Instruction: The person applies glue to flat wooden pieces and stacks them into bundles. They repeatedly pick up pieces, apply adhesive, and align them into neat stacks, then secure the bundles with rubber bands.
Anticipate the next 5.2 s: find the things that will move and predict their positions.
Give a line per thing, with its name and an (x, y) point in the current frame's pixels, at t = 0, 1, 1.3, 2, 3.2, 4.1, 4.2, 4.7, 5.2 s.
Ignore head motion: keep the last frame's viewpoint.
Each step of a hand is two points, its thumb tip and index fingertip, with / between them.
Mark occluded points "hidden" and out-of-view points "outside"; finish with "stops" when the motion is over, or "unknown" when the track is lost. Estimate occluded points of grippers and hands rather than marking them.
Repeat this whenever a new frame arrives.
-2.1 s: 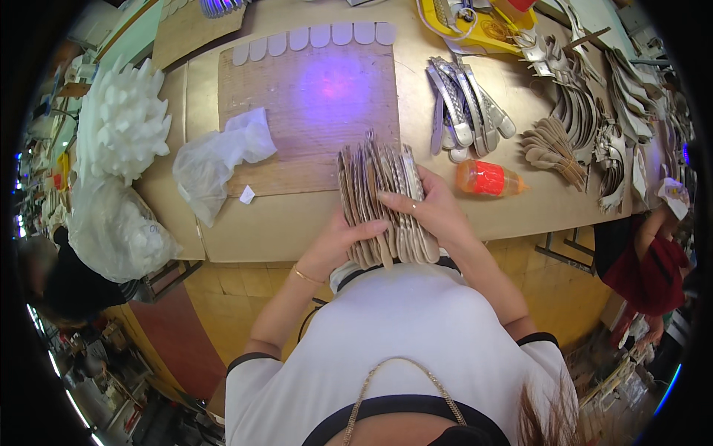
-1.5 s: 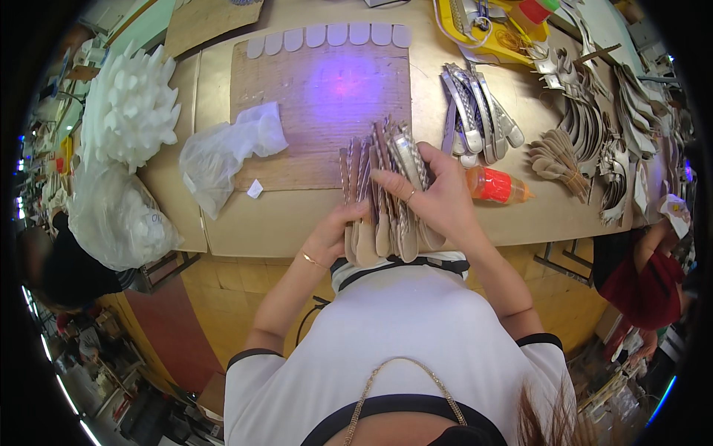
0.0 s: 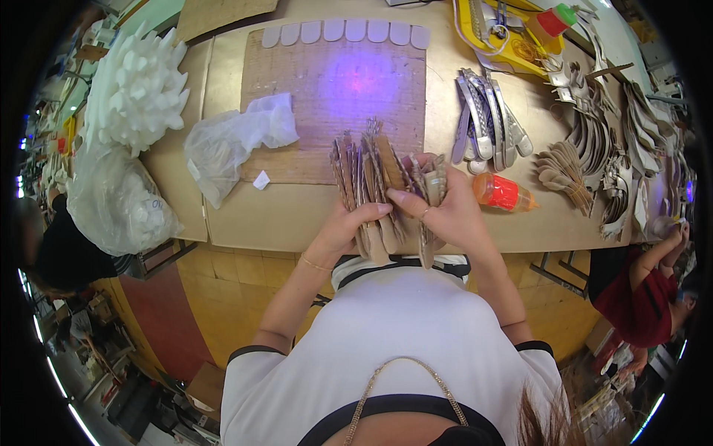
large bundle of tan and silver strips: (370, 192) (379, 200) (400, 212) (383, 203) (374, 191) (347, 185) (346, 185) (353, 185) (373, 176)
small bunch of silver braided strips: (429, 201) (470, 185) (455, 179) (478, 187) (474, 189) (448, 152) (448, 152) (448, 152) (438, 148)
left hand: (381, 207)/(388, 187) (389, 212)/(403, 199) (393, 216)/(418, 214) (387, 225)/(405, 208) (398, 217)/(398, 192) (375, 215)/(369, 175) (373, 214)/(367, 175) (374, 204)/(375, 184) (395, 194)/(389, 177)
right hand: (396, 197)/(407, 162) (435, 173)/(438, 157) (407, 194)/(412, 173) (459, 156)/(454, 134) (481, 132)/(461, 131) (392, 219)/(403, 216) (396, 213)/(402, 212) (454, 158)/(467, 147) (423, 173)/(453, 137)

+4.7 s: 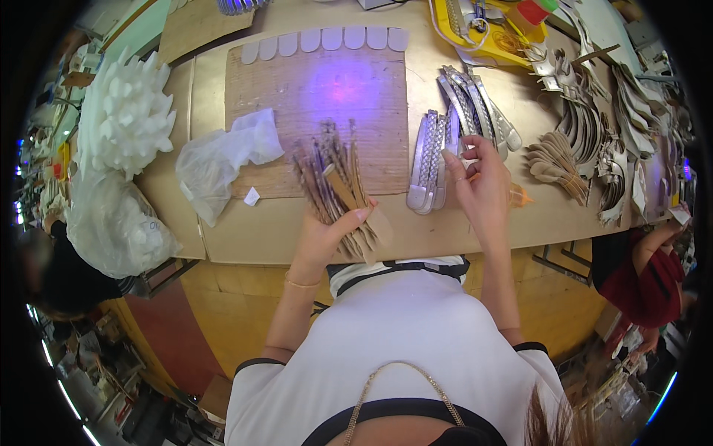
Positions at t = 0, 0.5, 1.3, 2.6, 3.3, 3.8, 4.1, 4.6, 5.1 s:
large bundle of tan and silver strips: (340, 195) (360, 184) (367, 191) (381, 235) (384, 228) (376, 220) (360, 194) (370, 224) (374, 214)
left hand: (362, 213)/(362, 192) (383, 201)/(377, 184) (364, 205)/(387, 181) (387, 265)/(390, 238) (389, 249)/(383, 218) (386, 235)/(380, 204) (371, 212)/(364, 184) (377, 238)/(377, 207) (382, 228)/(377, 207)
right hand: (440, 160)/(453, 147) (411, 177)/(438, 138) (382, 209)/(386, 176) (391, 230)/(428, 163) (375, 228)/(405, 157) (366, 203)/(391, 153) (350, 189)/(372, 127) (373, 211)/(386, 157) (394, 204)/(413, 153)

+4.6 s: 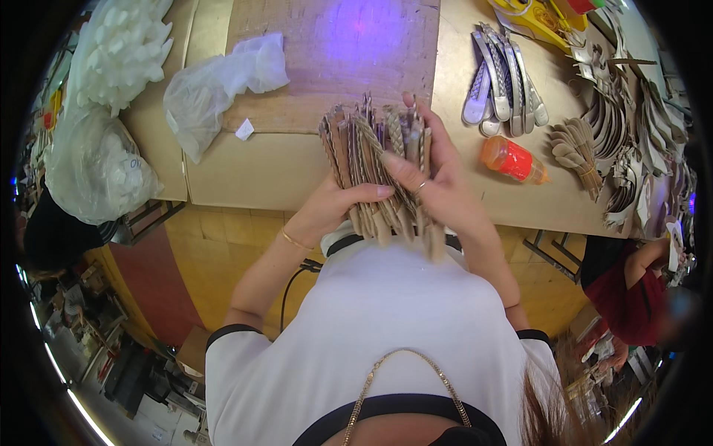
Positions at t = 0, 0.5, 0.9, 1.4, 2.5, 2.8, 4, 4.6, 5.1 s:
large bundle of tan and silver strips: (379, 173) (385, 162) (389, 172) (383, 178) (366, 148) (369, 150) (391, 191) (404, 187) (402, 186)
left hand: (384, 190)/(387, 156) (392, 179)/(388, 156) (407, 187)/(400, 154) (386, 178)/(391, 151) (388, 156)/(385, 135) (394, 170)/(391, 145) (404, 229)/(401, 184) (413, 215)/(418, 181) (414, 214)/(414, 184)
right hand: (387, 156)/(408, 100) (411, 153)/(439, 101) (400, 161)/(406, 114) (415, 154)/(405, 111) (423, 141)/(436, 92) (440, 146)/(434, 91) (386, 198)/(417, 137) (407, 196)/(450, 136) (432, 216)/(425, 202)

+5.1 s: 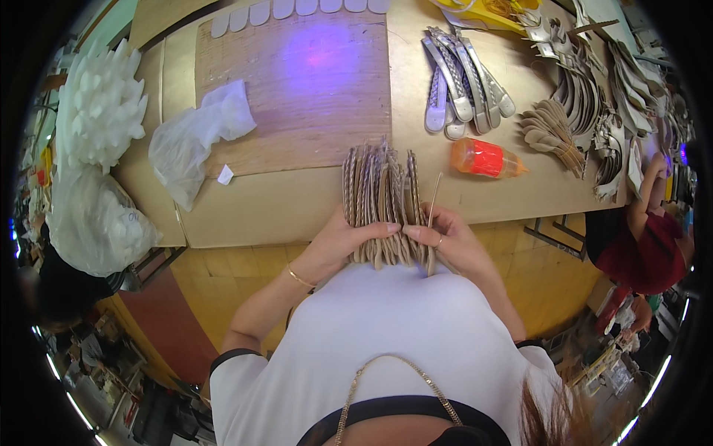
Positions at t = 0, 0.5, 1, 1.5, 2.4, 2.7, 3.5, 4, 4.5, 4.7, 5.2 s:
large bundle of tan and silver strips: (379, 204) (382, 203) (380, 203) (377, 204) (374, 199) (373, 195) (347, 183) (367, 189) (366, 196) (384, 208) (377, 214)
tan-backed strip: hidden hidden hidden hidden hidden (401, 163) (416, 144) stops
silver braided strip: hidden hidden hidden hidden hidden (421, 163) (385, 133) stops
left hand: (394, 229)/(391, 200) (395, 225)/(391, 201) (396, 229)/(393, 201) (390, 236)/(389, 206) (391, 222)/(392, 195) (388, 219)/(389, 192) (369, 210)/(372, 184) (374, 204)/(375, 182) (380, 222)/(380, 195) (389, 229)/(390, 204) (370, 229)/(379, 197)
right hand: (410, 228)/(404, 215) (419, 250)/(404, 227) (420, 236)/(408, 206) (409, 229)/(403, 209) (414, 182)/(412, 174) (413, 181)/(408, 172) (423, 177)/(426, 155) (399, 187)/(383, 165) (377, 203)/(373, 172) (374, 200)/(372, 154) (356, 211)/(353, 141)

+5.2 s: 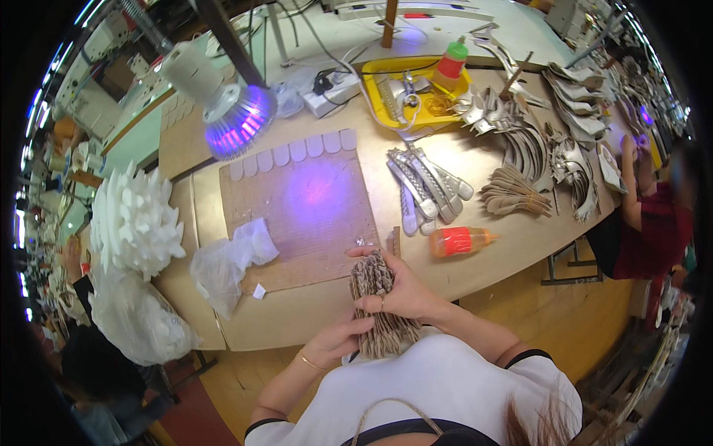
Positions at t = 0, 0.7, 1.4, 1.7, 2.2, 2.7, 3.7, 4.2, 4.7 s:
large bundle of tan and silver strips: (379, 304) (367, 274) (295, 275) (286, 275) (293, 276) (313, 289) (301, 284) (334, 295) (349, 304)
tan-backed strip: (394, 242) (394, 242) (394, 242) (394, 242) (394, 242) (394, 242) (394, 242) (395, 261) hidden
left hand: (376, 317)/(381, 293) (377, 288)/(378, 268) (284, 307)/(297, 292) (290, 290)/(289, 303) (284, 283)/(301, 301) (300, 286)/(326, 309) (292, 304)/(305, 287) (335, 313)/(353, 296) (349, 324)/(367, 301)
right hand: (360, 303)/(350, 255) (347, 267)/(357, 209) (390, 299)/(380, 283) (379, 320)/(365, 303) (378, 301)/(367, 285) (382, 318)/(373, 311) (398, 244)/(403, 224) (402, 245)/(392, 226) (371, 264)/(361, 234)

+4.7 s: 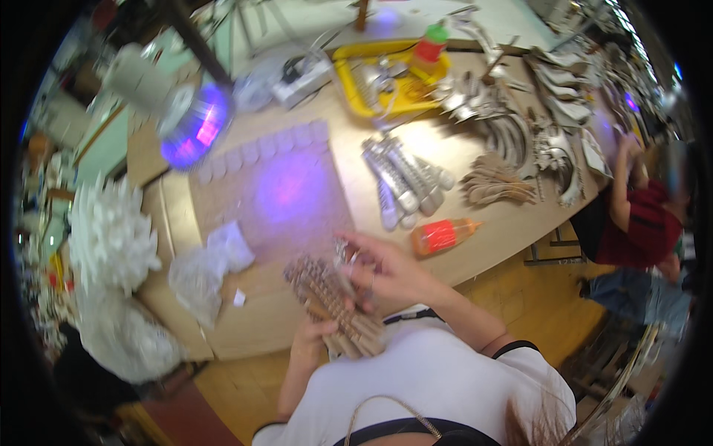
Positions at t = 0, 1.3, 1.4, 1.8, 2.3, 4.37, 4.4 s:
large bundle of tan and silver strips: (332, 307) (326, 272) (325, 273) (323, 280) (376, 299) (308, 306) (309, 306)
yellow rubber band: hidden (361, 258) (370, 258) (380, 248) (378, 288) (359, 298) (359, 300)
left hand: (333, 328)/(349, 301) (340, 290)/(350, 259) (339, 287)/(348, 258) (343, 304)/(350, 269) (394, 315)/(390, 294) (345, 320)/(318, 290) (349, 327)/(327, 294)
right hand: (352, 267)/(338, 233) (365, 244)/(348, 248) (375, 241)/(346, 242) (370, 280)/(353, 210) (372, 313)/(338, 247) (364, 308)/(362, 229) (366, 321)/(354, 237)

